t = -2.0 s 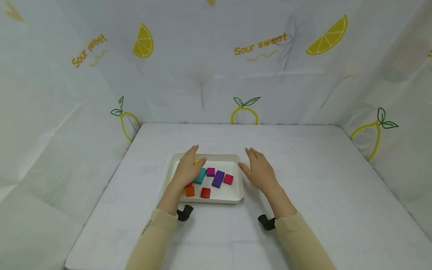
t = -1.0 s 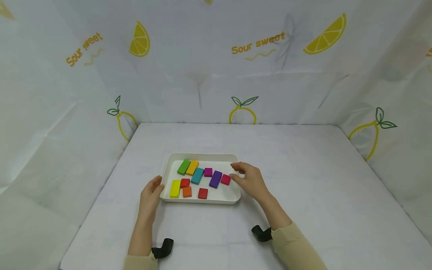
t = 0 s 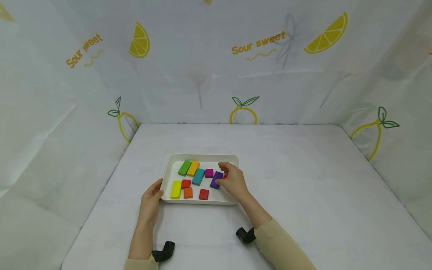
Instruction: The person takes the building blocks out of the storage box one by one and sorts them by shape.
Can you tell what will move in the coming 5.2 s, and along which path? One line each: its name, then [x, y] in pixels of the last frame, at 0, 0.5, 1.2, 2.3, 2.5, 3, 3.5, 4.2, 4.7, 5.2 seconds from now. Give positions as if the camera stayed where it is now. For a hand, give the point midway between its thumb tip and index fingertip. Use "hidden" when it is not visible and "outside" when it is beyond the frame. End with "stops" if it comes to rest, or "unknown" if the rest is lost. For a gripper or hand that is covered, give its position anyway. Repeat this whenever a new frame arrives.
magenta square block: [209, 173] [209, 173] [208, 173] [211, 168] [218, 158] [245, 151] [246, 158] [246, 163] stops
right hand: [222, 173] [214, 168] [210, 171] [213, 166] [221, 156] [249, 149] [250, 157] [249, 161] [249, 161] [236, 161]

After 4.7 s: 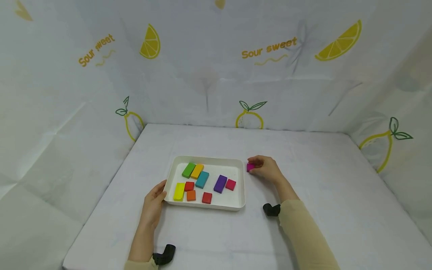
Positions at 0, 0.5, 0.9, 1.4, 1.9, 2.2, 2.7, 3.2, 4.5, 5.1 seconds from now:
dark red square block: [207, 198] [207, 198] [207, 198] [207, 198] [207, 198] [207, 198] [208, 198] [208, 198] [260, 165] [262, 169]
right hand: [254, 166] [242, 165] [221, 182] [210, 195] [209, 197] [209, 197] [209, 197] [209, 198] [265, 163] [267, 168]

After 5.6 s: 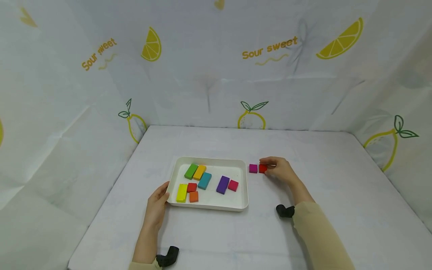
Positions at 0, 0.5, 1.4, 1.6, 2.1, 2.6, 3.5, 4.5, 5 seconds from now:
pink square block: [233, 185] [233, 185] [233, 185] [233, 185] [233, 185] [233, 184] [231, 187] [274, 168] [273, 171]
right hand: [269, 167] [267, 159] [240, 173] [238, 178] [238, 181] [238, 182] [235, 184] [279, 165] [278, 168]

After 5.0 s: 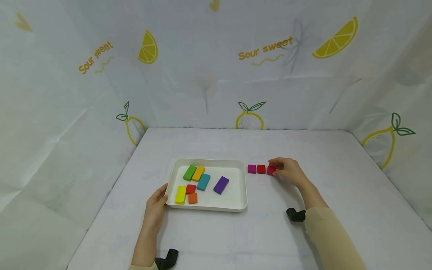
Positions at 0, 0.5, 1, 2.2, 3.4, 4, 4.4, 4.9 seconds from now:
right hand: [277, 168] [275, 167] [276, 166] [223, 178] [198, 195] stops

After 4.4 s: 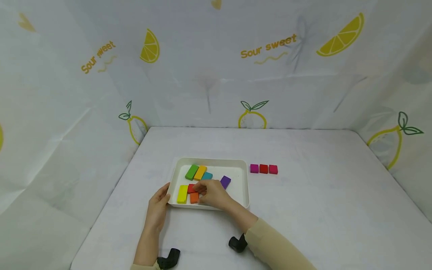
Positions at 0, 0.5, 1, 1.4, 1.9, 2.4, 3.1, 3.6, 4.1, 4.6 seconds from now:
orange square block: [194, 198] [195, 197] [196, 197] [199, 192] [230, 169] [259, 160] [283, 166] [282, 170] stops
right hand: [200, 197] [200, 197] [201, 198] [204, 192] [237, 168] [267, 160] [293, 165] stops

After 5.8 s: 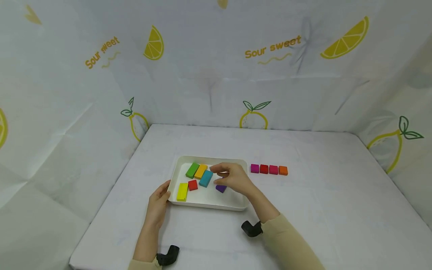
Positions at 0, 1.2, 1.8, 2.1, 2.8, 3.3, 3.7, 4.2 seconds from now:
bright red square block: [193, 184] [192, 185] [192, 185] [193, 185] [205, 174] [228, 164] [252, 160] [283, 164]
right hand: [217, 176] [198, 184] [198, 184] [198, 184] [211, 174] [235, 163] [261, 159] [292, 163]

